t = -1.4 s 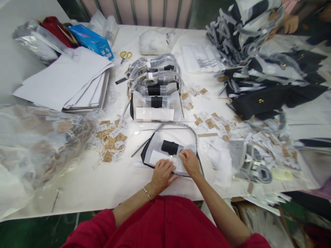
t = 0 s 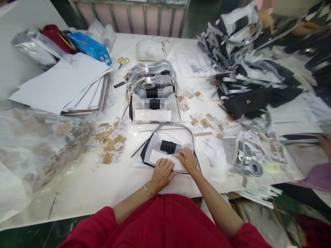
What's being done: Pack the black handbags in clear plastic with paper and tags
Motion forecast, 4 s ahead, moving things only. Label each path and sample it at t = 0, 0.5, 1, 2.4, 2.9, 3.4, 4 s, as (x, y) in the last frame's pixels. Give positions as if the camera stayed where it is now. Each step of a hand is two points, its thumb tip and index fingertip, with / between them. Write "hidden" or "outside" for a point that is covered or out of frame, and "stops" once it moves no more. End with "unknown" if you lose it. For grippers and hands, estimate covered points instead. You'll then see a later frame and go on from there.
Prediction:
left hand: (175, 173)/(175, 167) (174, 175)/(175, 167) (177, 175)/(178, 166) (174, 170)/(180, 165) (176, 170)/(180, 164) (177, 172)/(180, 165) (180, 173)/(182, 166)

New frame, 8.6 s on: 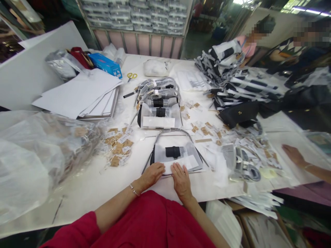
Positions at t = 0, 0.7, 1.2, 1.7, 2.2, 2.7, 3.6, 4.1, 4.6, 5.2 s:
clear plastic strip: hidden hidden hidden hidden hidden hidden hidden hidden (222, 166) (210, 154)
left hand: (163, 172)/(165, 172) (161, 175)/(166, 174) (161, 174)/(166, 174) (161, 172)/(166, 171) (162, 175)/(166, 172) (160, 169)/(167, 165) (159, 166)/(166, 160) (158, 167)/(165, 163) (158, 166)/(165, 161) (161, 170)/(165, 163)
right hand: (175, 175)/(171, 166) (176, 181)/(175, 181) (170, 172)/(172, 173) (176, 165)/(174, 166) (171, 166)/(171, 167) (170, 162)/(169, 164) (172, 166)/(173, 167) (176, 178)/(178, 177) (217, 174)/(213, 175) (209, 161)/(208, 162)

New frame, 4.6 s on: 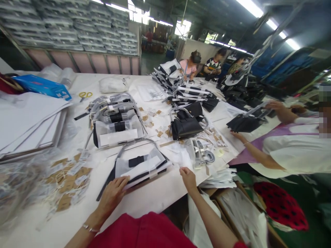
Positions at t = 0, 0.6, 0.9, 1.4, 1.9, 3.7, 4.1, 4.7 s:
black handbag wrapped in white paper: (140, 166) (142, 167) (143, 167) (142, 167) (143, 168) (135, 172) (132, 167) (116, 164)
clear plastic strip: (185, 161) (176, 154) (179, 154) (189, 141) (189, 146) (161, 130) (155, 145) (139, 190)
left hand: (123, 186)/(130, 177) (126, 189)/(130, 179) (127, 190)/(131, 179) (129, 188)/(132, 179) (131, 190)/(134, 180) (117, 199)/(126, 188) (112, 194)/(112, 184) (100, 192)/(97, 183)
right hand: (181, 169)/(180, 172) (177, 161)/(176, 162) (180, 157)/(179, 159) (192, 137)/(193, 138) (191, 148)/(190, 147) (163, 125)/(165, 125) unknown

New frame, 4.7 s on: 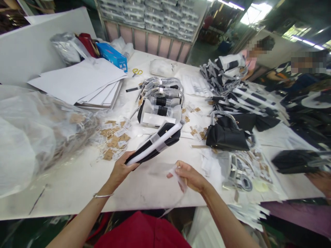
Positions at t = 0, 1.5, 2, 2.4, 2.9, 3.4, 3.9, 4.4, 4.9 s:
black handbag wrapped in white paper: (154, 143) (168, 159) (169, 165) (171, 164) (173, 164) (175, 165) stops
clear plastic strip: (177, 180) hidden (170, 142) (167, 144) (165, 146) (168, 159) (166, 170) (165, 166) (166, 166)
left hand: (138, 162)/(136, 152) (149, 172)/(154, 165) (158, 183)/(163, 179) (165, 186)/(168, 177) (164, 181)/(167, 176) (165, 181)/(167, 177) (164, 181)/(168, 178) stops

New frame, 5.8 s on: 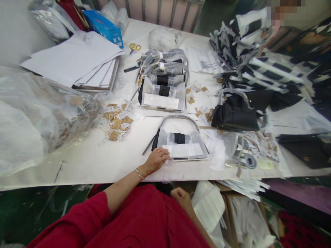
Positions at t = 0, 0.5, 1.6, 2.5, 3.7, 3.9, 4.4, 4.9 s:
clear plastic strip: (171, 158) (172, 155) (172, 160) (167, 168) (169, 167) (169, 164) (171, 152) (172, 147)
left hand: (167, 158)/(171, 158) (168, 159)/(170, 159) (168, 159)/(169, 159) (167, 160)/(170, 160) (167, 156)/(169, 157) (168, 156)/(170, 157) (171, 156)/(169, 156) (171, 152)/(168, 154)
right hand: (172, 190)/(173, 196) (175, 162)/(174, 162) (178, 169)/(179, 169) (168, 178)/(168, 185) (169, 180)/(170, 187) (170, 174)/(171, 181) (175, 152)/(175, 155) (172, 150)/(173, 154)

